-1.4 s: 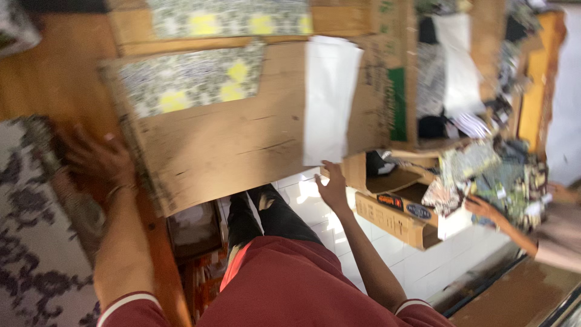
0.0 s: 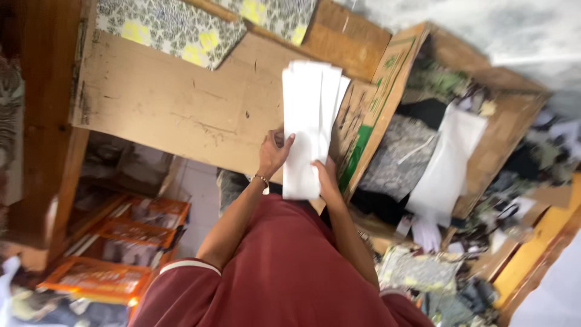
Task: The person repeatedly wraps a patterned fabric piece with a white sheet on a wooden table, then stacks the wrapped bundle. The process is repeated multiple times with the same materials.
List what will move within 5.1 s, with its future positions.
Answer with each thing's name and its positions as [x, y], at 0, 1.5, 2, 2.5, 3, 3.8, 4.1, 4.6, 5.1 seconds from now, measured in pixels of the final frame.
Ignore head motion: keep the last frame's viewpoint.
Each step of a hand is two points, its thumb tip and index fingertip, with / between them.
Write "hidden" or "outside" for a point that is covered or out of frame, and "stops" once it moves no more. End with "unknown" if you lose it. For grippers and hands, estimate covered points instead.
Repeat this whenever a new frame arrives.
grey and yellow patterned fabric piece: [168, 27] [168, 27] [168, 27] [162, 30] [166, 53] stops
thin white sheet: hidden hidden hidden hidden hidden hidden hidden [316, 142] [286, 143]
left hand: [293, 137]/[281, 136] [152, 53]/[128, 25] [150, 52]/[137, 32] [160, 55]/[140, 29] [161, 64]/[143, 40] [162, 85]/[152, 54] [220, 128]/[217, 103] [298, 158]/[296, 158] [285, 126]/[293, 114]
right hand: [313, 163]/[312, 153] [160, 81]/[160, 63] [201, 78]/[218, 63] [204, 84]/[223, 71] [263, 118]/[282, 113] [321, 149]/[325, 156] [331, 154]/[331, 158] [322, 168]/[320, 170] [269, 190]/[275, 179]

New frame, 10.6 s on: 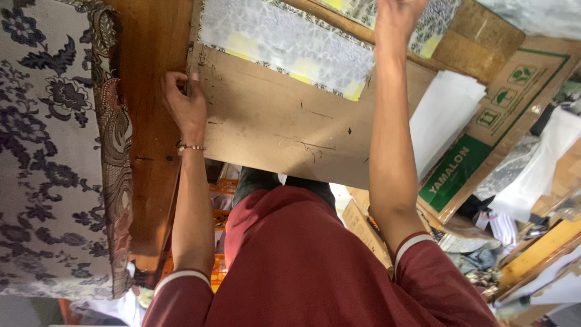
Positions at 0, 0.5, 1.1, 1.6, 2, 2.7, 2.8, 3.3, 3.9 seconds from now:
grey and yellow patterned fabric piece: hidden [423, 74] [340, 162] [276, 84] [288, 49] [300, 49] [299, 48] [264, 59] [264, 59]
left hand: [193, 74]/[184, 81] [430, 82]/[397, 80] [393, 184]/[372, 177] [219, 54]/[218, 58] unknown
right hand: outside [401, 110]/[418, 109] [368, 191]/[365, 159] [352, 113]/[353, 109] [360, 76]/[365, 65] [366, 72]/[376, 61] [367, 72]/[380, 61] [420, 128]/[443, 123] [432, 127]/[441, 129]

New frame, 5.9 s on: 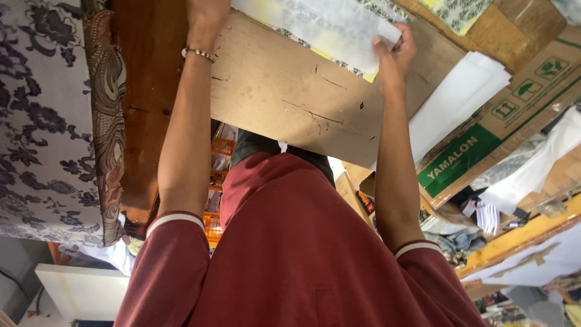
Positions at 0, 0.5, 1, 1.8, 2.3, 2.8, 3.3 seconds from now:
thin white sheet: [313, 23] [312, 15] [315, 4] outside stops
right hand: [374, 40]/[386, 25] [371, 43]/[396, 19] [379, 45]/[409, 17] outside outside [457, 9]/outside [531, 137]/[553, 138]

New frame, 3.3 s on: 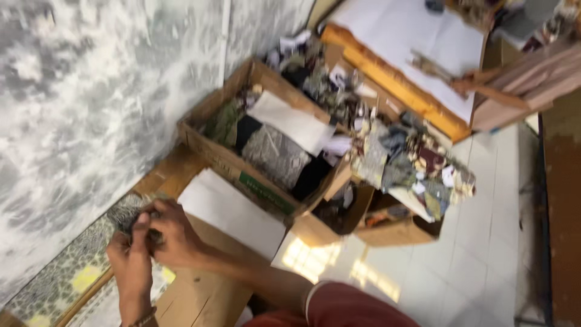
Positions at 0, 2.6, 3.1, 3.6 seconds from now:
grey and yellow patterned fabric piece: [141, 225] [143, 304] outside outside
right hand: [147, 235]/[144, 227] [151, 279]/[142, 269] [202, 232]/[197, 225] unknown

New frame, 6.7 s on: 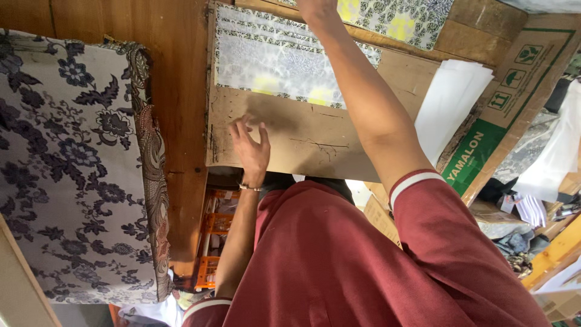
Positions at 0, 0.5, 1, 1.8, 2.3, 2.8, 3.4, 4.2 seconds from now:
grey and yellow patterned fabric piece: hidden [402, 28] [547, 138] [305, 128] [300, 93] [306, 87] [274, 78] [274, 78]
left hand: [262, 124]/[249, 115] [376, 67]/[347, 39] [579, 208]/outside [247, 122]/[244, 121] unknown

